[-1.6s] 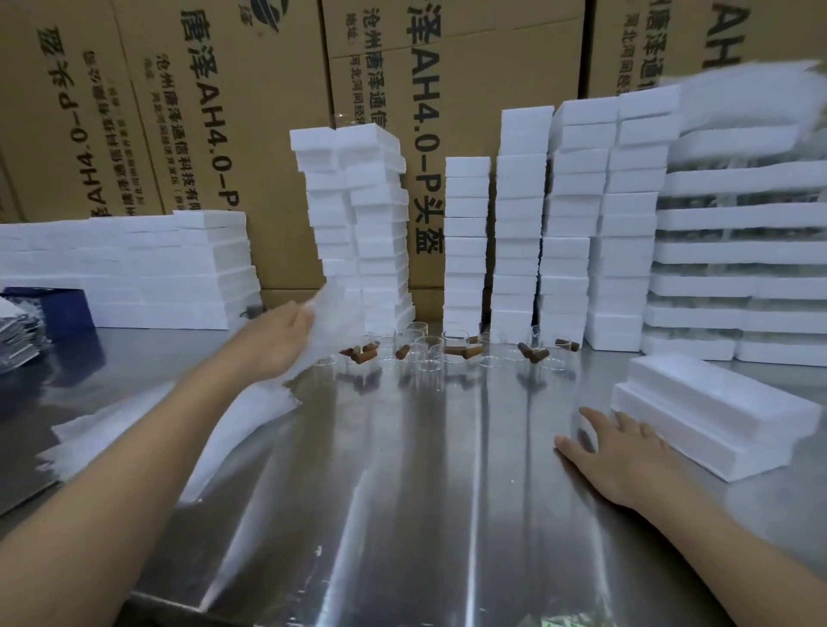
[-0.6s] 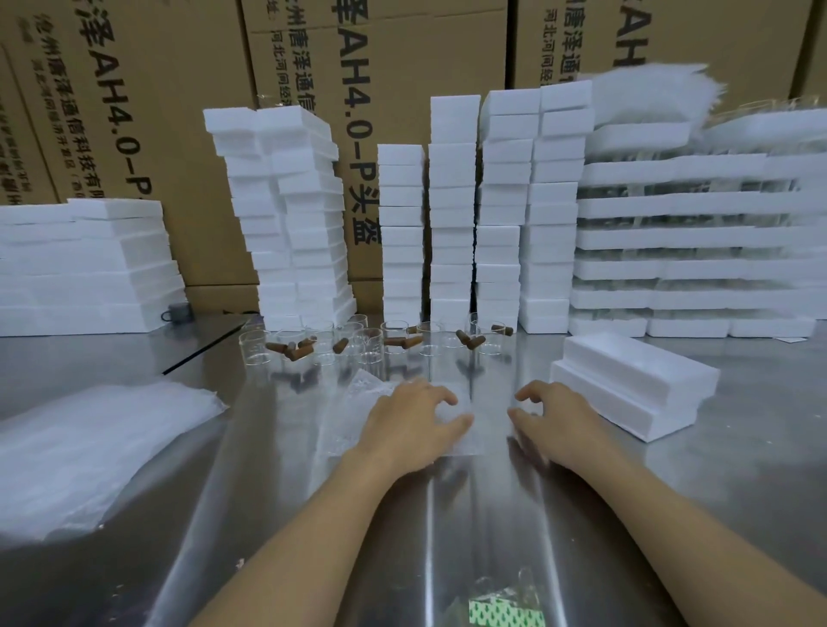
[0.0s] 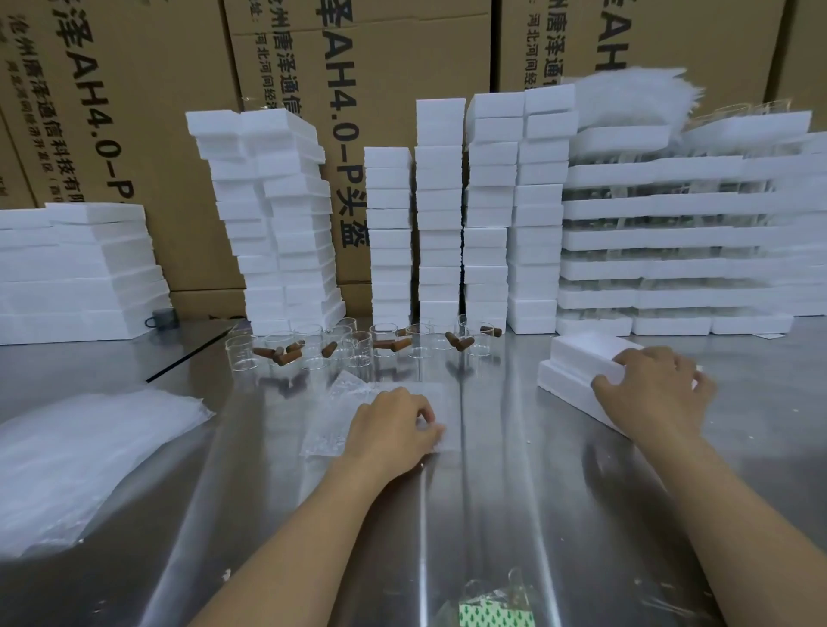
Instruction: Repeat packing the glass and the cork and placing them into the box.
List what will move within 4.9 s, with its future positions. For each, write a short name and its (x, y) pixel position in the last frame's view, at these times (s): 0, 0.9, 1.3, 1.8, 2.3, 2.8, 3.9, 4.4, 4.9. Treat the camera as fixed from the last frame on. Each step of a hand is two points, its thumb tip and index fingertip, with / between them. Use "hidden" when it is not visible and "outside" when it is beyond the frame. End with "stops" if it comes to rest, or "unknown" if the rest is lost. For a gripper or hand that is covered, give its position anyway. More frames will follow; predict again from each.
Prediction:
glass cup with brown handle: (278, 362) (278, 362) (276, 364) (274, 366) (358, 314) (488, 306) (422, 281) (413, 289) (419, 290)
white foam box base: (618, 362) (655, 364) stops
left hand: (439, 419)/(430, 421) (364, 361)/(365, 364) (297, 355)/(286, 351) (304, 354)/(301, 363) (373, 331)/(372, 332) (482, 347)/(466, 342) (436, 324)/(428, 313) (428, 330)/(420, 319) (430, 332)/(424, 322)
right hand: (611, 377)/(623, 361) (535, 409)/(547, 383) (532, 404)/(536, 386) (528, 405)/(529, 390) (528, 410)/(528, 401) stops

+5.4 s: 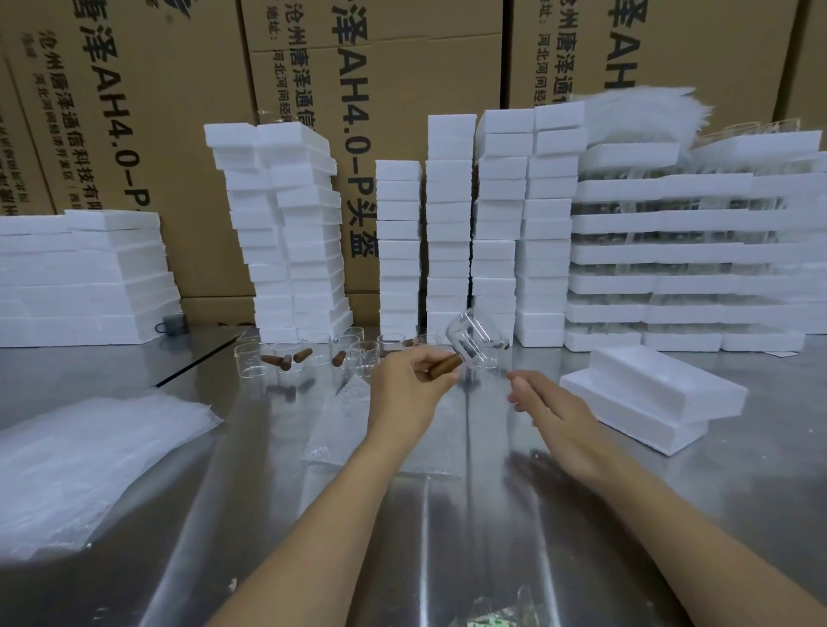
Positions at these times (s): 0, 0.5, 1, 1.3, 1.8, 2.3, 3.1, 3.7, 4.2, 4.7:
clear bubble wrap bag: (362, 430) (362, 430) (362, 430) (362, 430) (362, 430) (362, 430) (362, 430) (365, 421) (412, 390) (477, 360)
glass cup with brown handle: (474, 340) (503, 369) (491, 373) (488, 365) (492, 364) (491, 367) (472, 372) (503, 371) (483, 392) (500, 382)
left hand: (457, 377)/(460, 359) (506, 411)/(482, 402) (494, 388)/(475, 357) (482, 367)/(476, 376) (488, 371)/(487, 378) (476, 364)/(497, 390) (440, 355)/(464, 385) (435, 412)/(430, 425) (475, 372)/(471, 386) (532, 387)/(535, 396)
right hand: (518, 379)/(503, 379) (487, 381)/(497, 367) (491, 396)/(502, 364) (501, 380)/(515, 347) (494, 388)/(514, 346) (491, 399)/(507, 354) (486, 401)/(483, 413) (520, 389)/(513, 408) (503, 404)/(500, 428) (523, 411)/(517, 417)

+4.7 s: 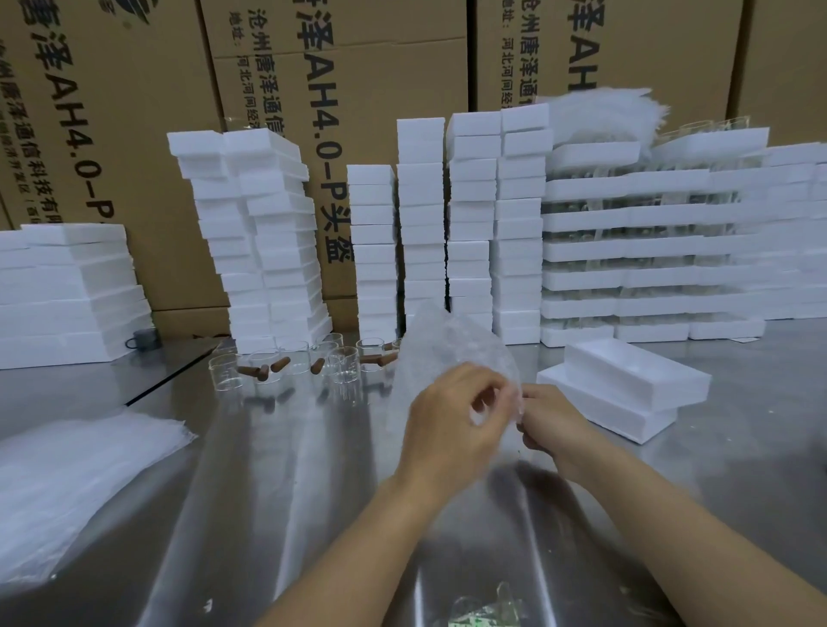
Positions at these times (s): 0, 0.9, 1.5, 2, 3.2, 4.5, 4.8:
clear bubble wrap bag: (446, 362) (461, 400) (484, 389) (490, 400) (466, 383) (452, 405) (431, 393)
glass cup with brown handle: (476, 381) (440, 386) (453, 388) (454, 388) (447, 393) (450, 401) (432, 395)
left hand: (506, 385)/(509, 393) (462, 363)/(431, 343) (476, 374)/(451, 356) (474, 372)/(443, 344) (469, 366)/(444, 367) (478, 380)/(475, 394) (446, 361)/(447, 367)
right hand: (499, 409)/(493, 415) (462, 412)/(458, 414) (471, 424)/(470, 424) (471, 402)/(459, 405) (499, 372)/(486, 365) (476, 412)/(470, 429) (479, 384)/(468, 370)

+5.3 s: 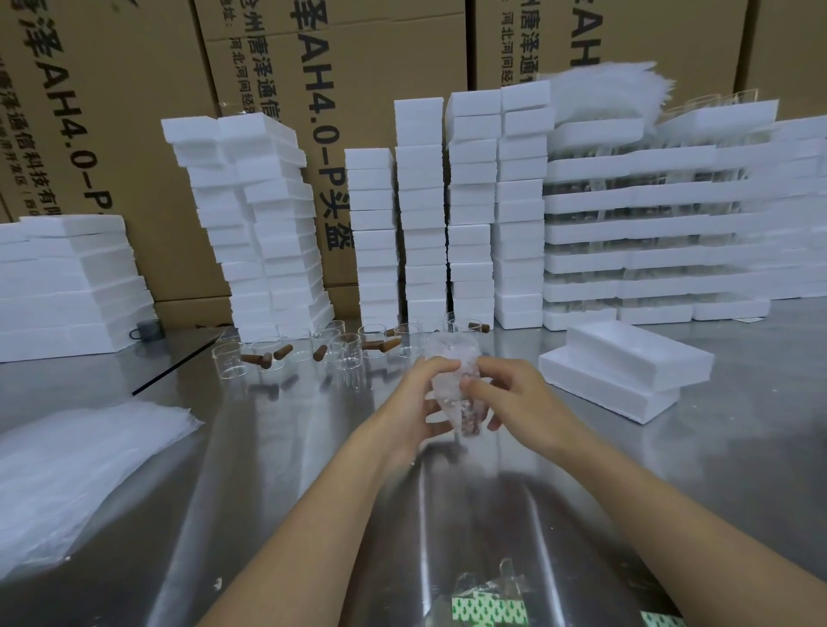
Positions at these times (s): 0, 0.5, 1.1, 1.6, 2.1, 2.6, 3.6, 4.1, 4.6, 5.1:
clear bubble wrap bag: (456, 384) (457, 398) (448, 388) (445, 392) (428, 379) (400, 356) (424, 386) (422, 395) stops
glass cup with brown handle: (456, 387) (457, 398) (448, 389) (446, 394) (428, 380) (400, 359) (424, 387) (423, 396) stops
white foam box base: (640, 354) (640, 354) (640, 354) (640, 354) (640, 354) (512, 350) (446, 425) (444, 422) (443, 432) (443, 432)
white foam box lid: (607, 387) (607, 387) (607, 387) (607, 387) (607, 387) (607, 387) (607, 387) (607, 387) (602, 377) (479, 325)
left hand: (461, 365)/(467, 366) (490, 388)/(479, 369) (454, 361)/(458, 368) (467, 370)/(461, 374) (449, 367)/(434, 352) (403, 329)/(404, 330) (446, 392)/(427, 369) (385, 345)/(399, 346) (372, 354)/(394, 367) (405, 318)/(411, 320)
right hand: (464, 382)/(461, 395) (476, 408)/(476, 410) (464, 393)/(463, 376) (476, 402)/(467, 388) (536, 364)/(534, 335) (540, 361)/(523, 343) (482, 427)/(457, 416) (479, 423)/(460, 415) (597, 391)/(611, 369) (496, 364)/(482, 347)

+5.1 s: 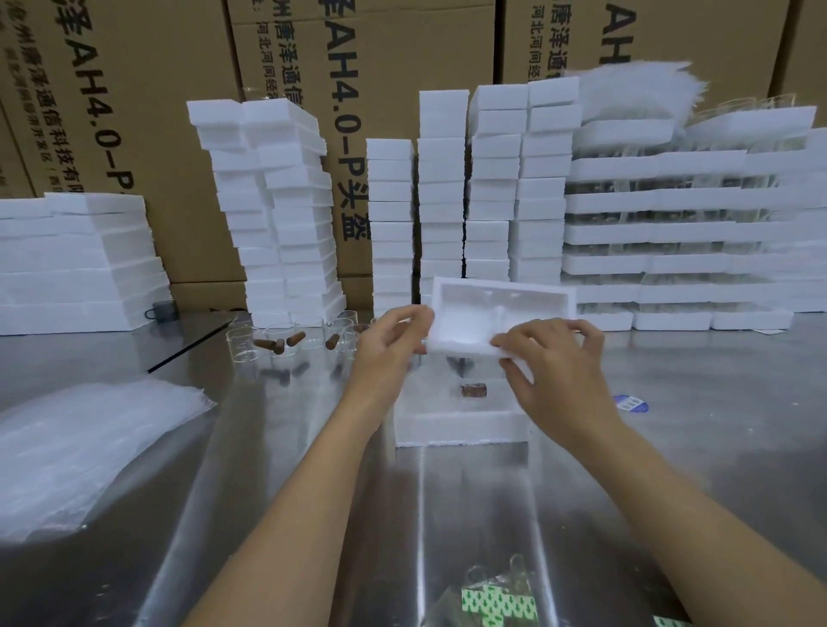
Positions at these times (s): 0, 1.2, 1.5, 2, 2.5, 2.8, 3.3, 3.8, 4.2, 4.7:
white foam box base: (461, 418) (461, 418) (461, 418) (461, 418) (461, 418) (461, 418) (461, 418) (449, 429) (434, 391) (418, 331)
white foam box lid: (501, 319) (466, 368) (457, 373) (442, 374) (450, 381) (442, 385) (444, 386) (428, 381) (407, 328) (387, 155)
left hand: (423, 309)/(428, 312) (395, 352)/(420, 335) (396, 344)/(405, 336) (386, 363)/(398, 351) (399, 356)/(409, 340) (397, 363)/(407, 347) (414, 362)/(417, 347) (412, 368)/(420, 373) (409, 336)/(408, 345) (411, 307)/(381, 310)
right hand: (512, 361)/(499, 343) (513, 352)/(521, 357) (504, 352)/(511, 358) (502, 350)/(509, 347) (510, 363)/(511, 363) (503, 361)/(508, 362) (498, 373)/(509, 374) (495, 428)/(493, 369) (484, 403)/(494, 335) (456, 370)/(479, 301)

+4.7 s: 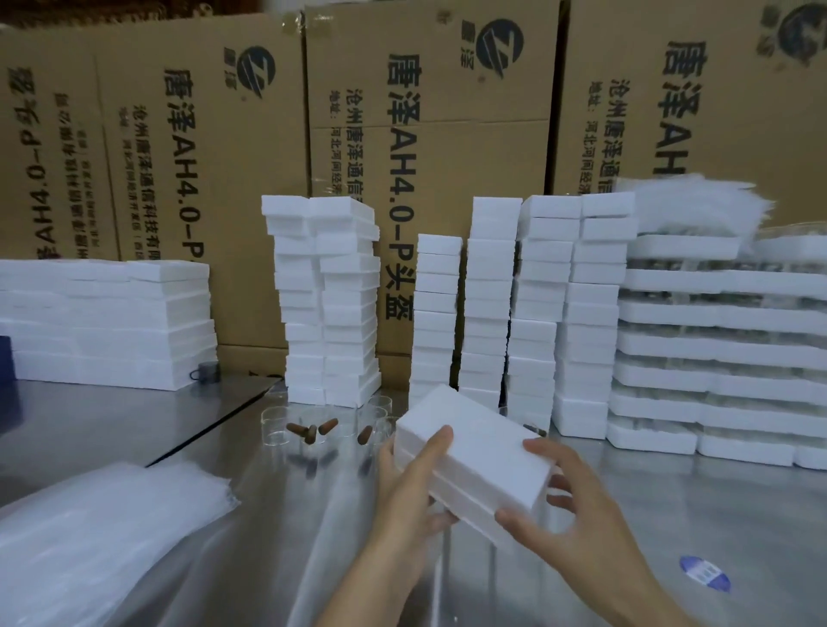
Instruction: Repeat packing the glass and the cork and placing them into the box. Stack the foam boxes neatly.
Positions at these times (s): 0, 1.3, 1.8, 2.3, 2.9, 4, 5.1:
white foam box base: (465, 498) hidden hidden (439, 231) stops
white foam box lid: (474, 451) hidden hidden (441, 211) stops

